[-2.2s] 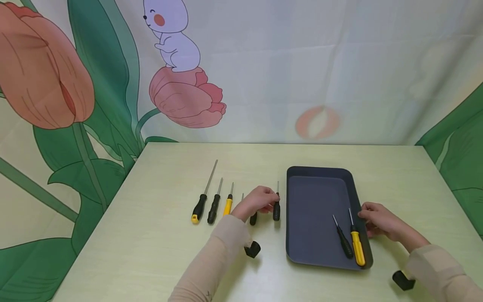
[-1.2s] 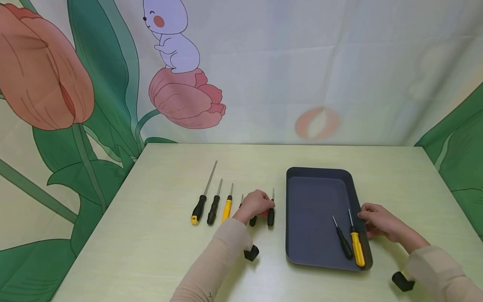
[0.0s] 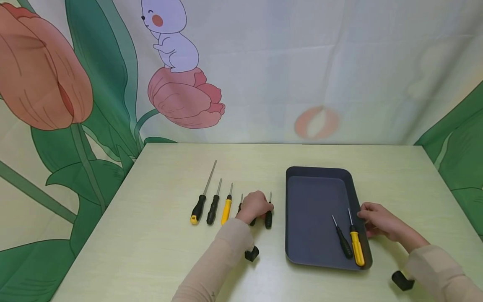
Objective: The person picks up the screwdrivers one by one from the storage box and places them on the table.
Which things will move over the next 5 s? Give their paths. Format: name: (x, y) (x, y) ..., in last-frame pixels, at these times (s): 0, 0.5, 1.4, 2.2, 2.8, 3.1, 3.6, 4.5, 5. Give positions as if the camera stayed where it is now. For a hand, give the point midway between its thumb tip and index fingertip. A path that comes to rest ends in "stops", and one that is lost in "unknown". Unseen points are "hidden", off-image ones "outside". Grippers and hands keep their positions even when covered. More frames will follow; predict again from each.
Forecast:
left hand: (260, 204) (260, 203) (259, 202) (262, 195) (270, 195) (277, 197) (286, 201) (303, 214) (313, 220)

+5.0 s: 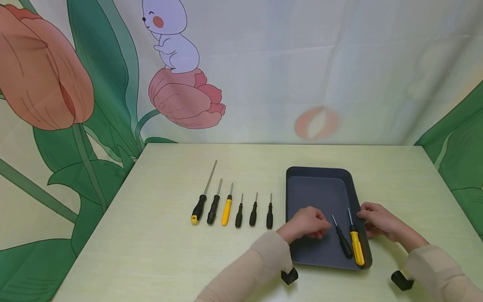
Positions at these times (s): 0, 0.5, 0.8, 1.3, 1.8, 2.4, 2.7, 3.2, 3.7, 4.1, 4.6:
small black screwdriver: (342, 238) (342, 238) (342, 238) (342, 238) (342, 239) (341, 239) (340, 239) (337, 238) (333, 232) (331, 226) (322, 220)
left hand: (313, 220) (319, 221) (321, 222) (322, 224) (325, 226) (324, 227) (323, 226) (321, 225) (319, 219) (317, 215) (310, 208)

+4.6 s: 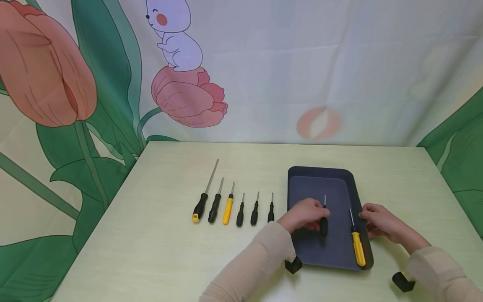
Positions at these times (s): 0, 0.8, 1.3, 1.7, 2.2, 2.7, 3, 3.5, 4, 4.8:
small black screwdriver: (324, 220) (309, 208) (299, 206) (291, 202) (280, 198) (265, 195) (256, 193) (246, 191) (234, 189) (217, 187)
left hand: (312, 209) (298, 198) (288, 196) (282, 194) (272, 190) (260, 187) (252, 185) (243, 183) (233, 181) (217, 179)

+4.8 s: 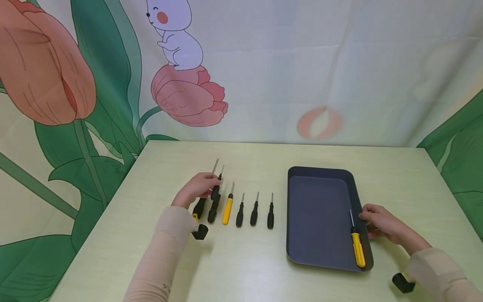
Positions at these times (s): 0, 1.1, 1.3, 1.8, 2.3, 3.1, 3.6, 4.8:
small black screwdriver: (217, 187) (196, 193) (193, 195) (191, 200) (190, 203) stops
left hand: (217, 179) (199, 184) (197, 186) (194, 191) (194, 195) (192, 197) (192, 197) (191, 191)

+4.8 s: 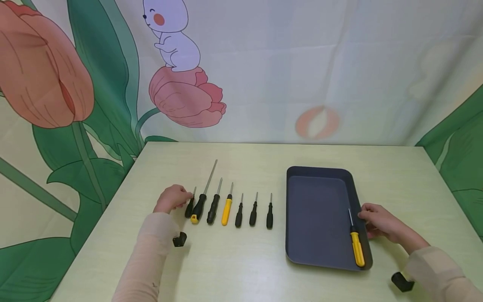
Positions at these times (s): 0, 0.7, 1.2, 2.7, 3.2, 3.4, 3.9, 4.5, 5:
left hand: (190, 192) (199, 189) (207, 189) (239, 198) (249, 201) (253, 202) (264, 205) (277, 209) (291, 212)

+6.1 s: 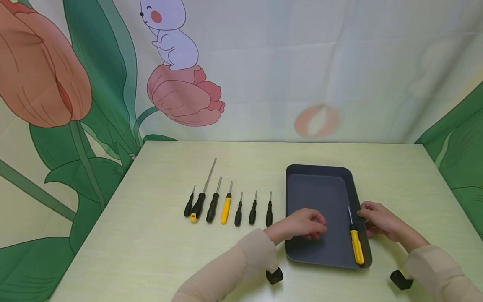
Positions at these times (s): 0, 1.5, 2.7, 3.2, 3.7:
left hand: (311, 220) (331, 230) (337, 233) stops

